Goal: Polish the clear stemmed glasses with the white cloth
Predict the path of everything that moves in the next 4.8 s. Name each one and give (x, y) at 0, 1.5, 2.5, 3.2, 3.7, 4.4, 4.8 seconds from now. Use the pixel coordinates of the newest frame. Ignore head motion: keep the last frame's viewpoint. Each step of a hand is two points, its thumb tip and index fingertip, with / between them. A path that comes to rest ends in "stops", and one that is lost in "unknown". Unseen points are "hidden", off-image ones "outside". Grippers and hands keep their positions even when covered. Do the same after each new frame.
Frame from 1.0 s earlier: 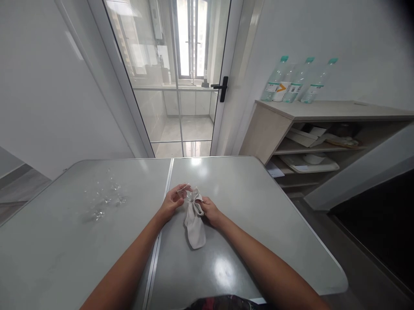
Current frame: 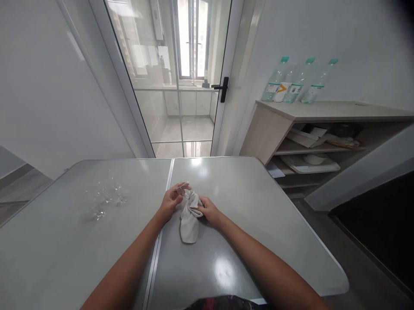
white cloth: (190, 217) (192, 215) (195, 215) (192, 219) (191, 208) (197, 214) (195, 200)
right hand: (191, 208)/(189, 206) (195, 212)/(189, 201) (194, 203)/(194, 200) (192, 207)/(192, 206) (197, 197)/(197, 200) (198, 197)/(198, 200) (202, 199)/(203, 201)

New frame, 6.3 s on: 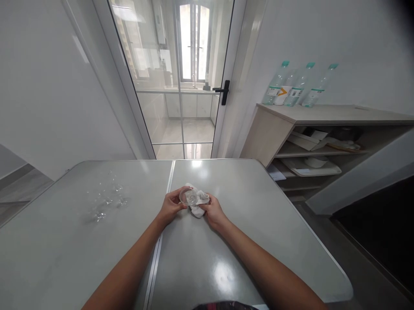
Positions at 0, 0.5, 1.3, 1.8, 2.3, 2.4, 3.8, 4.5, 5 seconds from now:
white cloth: (198, 203) (197, 199) (198, 202) (196, 202) (194, 202) (194, 202) (189, 219) (195, 211) (207, 202)
clear stemmed glass: (188, 197) (186, 195) (187, 198) (184, 196) (186, 198) (187, 198) (186, 191) (199, 184) (218, 183)
left hand: (188, 207)/(189, 189) (185, 203)/(186, 188) (184, 207)/(188, 192) (180, 205)/(186, 190) (183, 205)/(188, 190) (184, 205)/(189, 190) (186, 196)/(184, 183) (186, 194)/(183, 181) (183, 192)/(182, 183)
right hand: (197, 205)/(200, 196) (199, 199)/(201, 194) (197, 202)/(199, 197) (195, 204)/(200, 199) (198, 207)/(197, 204) (198, 208)/(196, 204) (190, 227)/(184, 216) (197, 215)/(193, 205) (208, 205)/(209, 198)

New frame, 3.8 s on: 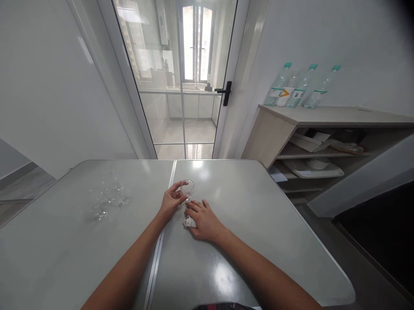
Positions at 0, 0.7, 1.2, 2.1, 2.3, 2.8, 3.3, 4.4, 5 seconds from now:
white cloth: (190, 220) (195, 211) (208, 202) (190, 207) (189, 207) (191, 208) (197, 211) (200, 202) (201, 206)
clear stemmed glass: (187, 191) (200, 184) (219, 183) stops
clear stemmed glass: (120, 196) (120, 196) (120, 196) (116, 198) (116, 199) (116, 191) (136, 186) (194, 203) (195, 207)
left hand: (187, 196)/(185, 183) (187, 194)/(184, 182) (184, 192)/(183, 183) (125, 182)/(123, 177) (126, 185)/(123, 181) (128, 188)/(124, 187) (139, 179)/(138, 179) (196, 209)/(197, 195) (197, 211)/(195, 197)
right hand: (191, 227)/(185, 216) (197, 215)/(194, 206) (209, 205)/(210, 198) (202, 207)/(199, 206) (200, 209)/(199, 210) (198, 211)/(198, 214) (206, 195)/(203, 195) (200, 207)/(202, 186) (206, 214)/(198, 192)

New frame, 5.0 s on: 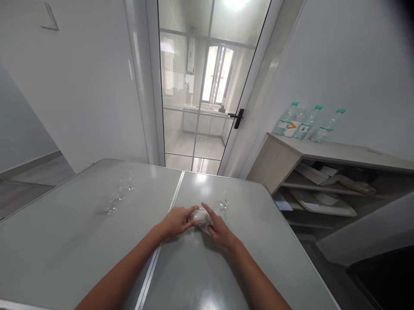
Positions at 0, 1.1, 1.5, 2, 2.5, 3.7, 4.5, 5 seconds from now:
white cloth: (202, 219) (206, 253) (199, 245) (206, 240) (207, 244) hidden (204, 250) (205, 246)
clear stemmed glass: (197, 218) (201, 228) (194, 232) (200, 232) (201, 229) (202, 227) (200, 233) (202, 229)
left hand: (198, 223)/(198, 209) (200, 237)/(205, 217) (195, 235)/(198, 228) (202, 231)/(201, 233) (196, 240)/(200, 222) (201, 231)/(199, 226) (200, 230)/(191, 239) (200, 236)/(203, 219)
right hand: (206, 228)/(202, 205) (211, 242)/(208, 209) (205, 247)/(194, 221) (210, 239)/(202, 220) (211, 244)/(202, 216) unknown

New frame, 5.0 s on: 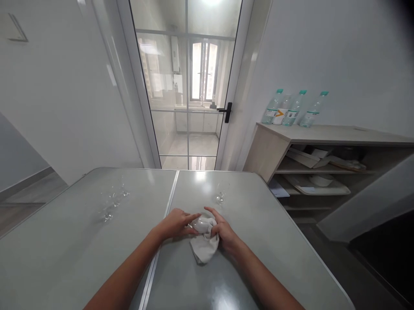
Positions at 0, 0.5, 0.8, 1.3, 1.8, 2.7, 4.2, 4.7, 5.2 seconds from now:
white cloth: (204, 241) (208, 231) (206, 219) (217, 217) (209, 226) (213, 230) (216, 243) (211, 240) (205, 236)
clear stemmed glass: (200, 226) (201, 224) (201, 218) (198, 212) (203, 231) (205, 223) (208, 230) (206, 221) (197, 198)
left hand: (198, 232)/(201, 215) (200, 229)/(204, 223) (201, 228)/(202, 212) (197, 222)/(197, 205) (201, 243)/(195, 224) (203, 238)/(192, 226) (201, 233)/(199, 235) (197, 217)/(193, 221) (189, 206)/(188, 210)
right hand: (212, 233)/(204, 207) (216, 236)/(198, 216) (214, 231)/(202, 209) (222, 220)/(221, 205) (213, 220)/(205, 219) (213, 215)/(209, 211) (208, 217)/(204, 223) (211, 210)/(204, 215) (209, 218)/(204, 209)

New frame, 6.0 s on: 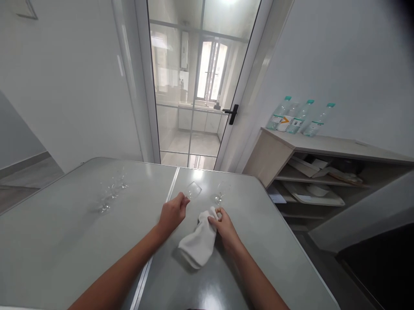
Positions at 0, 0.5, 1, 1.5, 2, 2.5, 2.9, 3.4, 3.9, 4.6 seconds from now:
white cloth: (200, 240) (204, 222) (211, 212) (205, 211) (211, 215) (210, 218) (212, 211) (210, 213) (211, 217) (201, 228)
clear stemmed glass: (193, 191) (201, 205) (205, 217) (200, 215) (206, 226) (204, 212) (203, 207) (210, 223) (207, 214) (198, 206)
left hand: (186, 201)/(183, 206) (195, 211)/(187, 218) (202, 219)/(188, 217) (201, 211)/(188, 215) (201, 231)/(195, 237) (203, 210)/(192, 217) (204, 212)/(197, 218) (202, 228)/(198, 232) (206, 216)/(195, 220) (198, 206)/(192, 210)
right hand: (208, 217)/(213, 214) (215, 211)/(212, 208) (222, 206)/(214, 202) (209, 220)/(203, 212) (209, 214)/(208, 219) (217, 207)/(207, 208) (206, 219)/(203, 218) (214, 210)/(211, 211) (218, 206)/(207, 208) (203, 216)/(199, 218)

